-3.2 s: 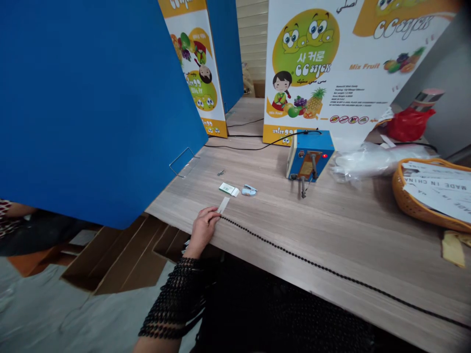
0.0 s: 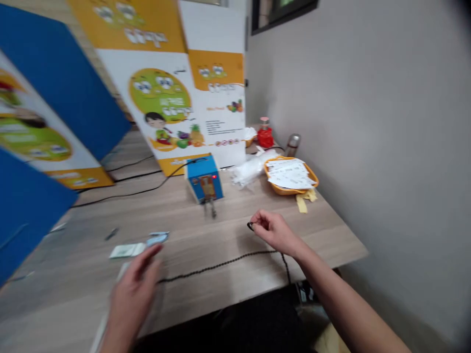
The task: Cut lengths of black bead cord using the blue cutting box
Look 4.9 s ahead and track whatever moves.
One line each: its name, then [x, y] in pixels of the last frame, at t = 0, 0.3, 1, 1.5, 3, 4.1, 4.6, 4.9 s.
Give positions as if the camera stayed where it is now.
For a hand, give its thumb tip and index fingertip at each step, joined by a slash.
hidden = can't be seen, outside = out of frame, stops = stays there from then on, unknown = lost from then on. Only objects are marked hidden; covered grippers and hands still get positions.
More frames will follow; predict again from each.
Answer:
black bead cord length: [221, 264] [203, 278] [210, 271] [213, 271] [199, 274] [214, 246] stops
left hand: [160, 255]/[163, 248] [205, 237]/[210, 231] [207, 217]/[208, 216] [206, 213]/[207, 212] [217, 350]/[222, 333] [208, 213]/[208, 212] stops
right hand: [255, 227]/[254, 228] [212, 235]/[209, 238] [217, 214]/[217, 215] [217, 211]/[217, 212] [165, 290]/[165, 292] [217, 209]/[216, 212] stops

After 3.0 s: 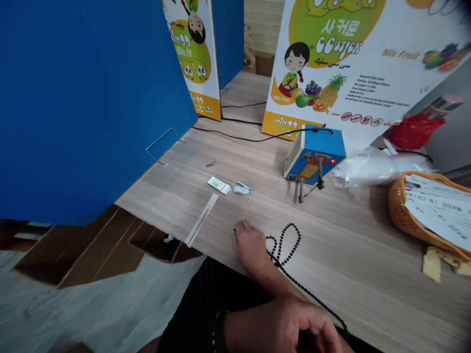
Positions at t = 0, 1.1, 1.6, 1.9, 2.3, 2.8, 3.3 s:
black bead cord length: [283, 253] [298, 231] [297, 232] [297, 231] [297, 231] [303, 233] [304, 282]
left hand: outside [303, 192]/[301, 191] [303, 193]/[301, 192] [303, 193]/[301, 193] [304, 196]/[302, 195] [306, 217]/[300, 219] [294, 274]/[287, 263]
right hand: [238, 233]/[236, 233] [316, 194]/[312, 196] [313, 193]/[310, 195] [312, 194]/[309, 196] [312, 196]/[309, 198] [326, 207]/[321, 210] [344, 269]/[336, 268]

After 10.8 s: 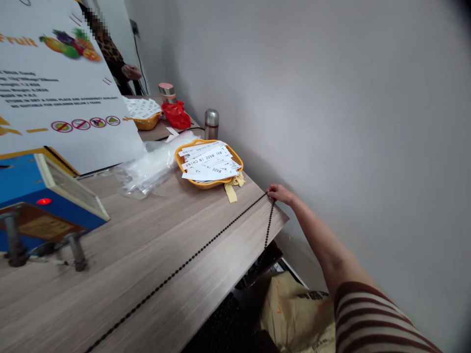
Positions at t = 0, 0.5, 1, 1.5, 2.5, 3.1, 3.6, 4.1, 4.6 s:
black bead cord length: [180, 269] [178, 271] outside outside [104, 346] outside outside outside outside
right hand: [269, 196]/[268, 194] [266, 193]/[269, 193] [97, 324]/[113, 309] outside/[48, 340] [85, 267]/[83, 271] outside/[109, 351] outside outside [81, 275]/[85, 277]

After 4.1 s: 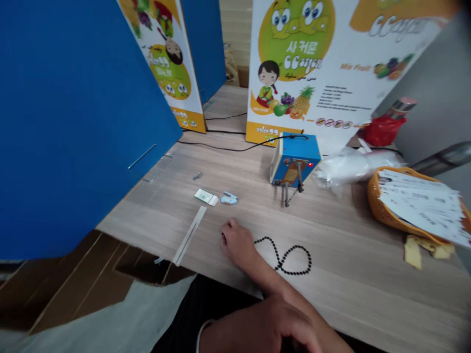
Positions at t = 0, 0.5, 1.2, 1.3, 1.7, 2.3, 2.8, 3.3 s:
black bead cord length: [282, 263] [295, 243] [296, 240] [296, 240] [296, 240] [297, 241] [279, 292] outside
left hand: outside [278, 202]/[278, 202] [284, 197]/[285, 197] [286, 197]/[286, 197] [286, 197]/[287, 198] [288, 200]/[287, 201] [246, 274]/[268, 238] outside/[313, 341]
right hand: [226, 237]/[224, 236] [310, 208]/[307, 209] [297, 199]/[294, 201] [296, 199]/[293, 201] [295, 199]/[292, 201] [295, 203]/[293, 205] [347, 225]/[322, 223] outside/[332, 327]

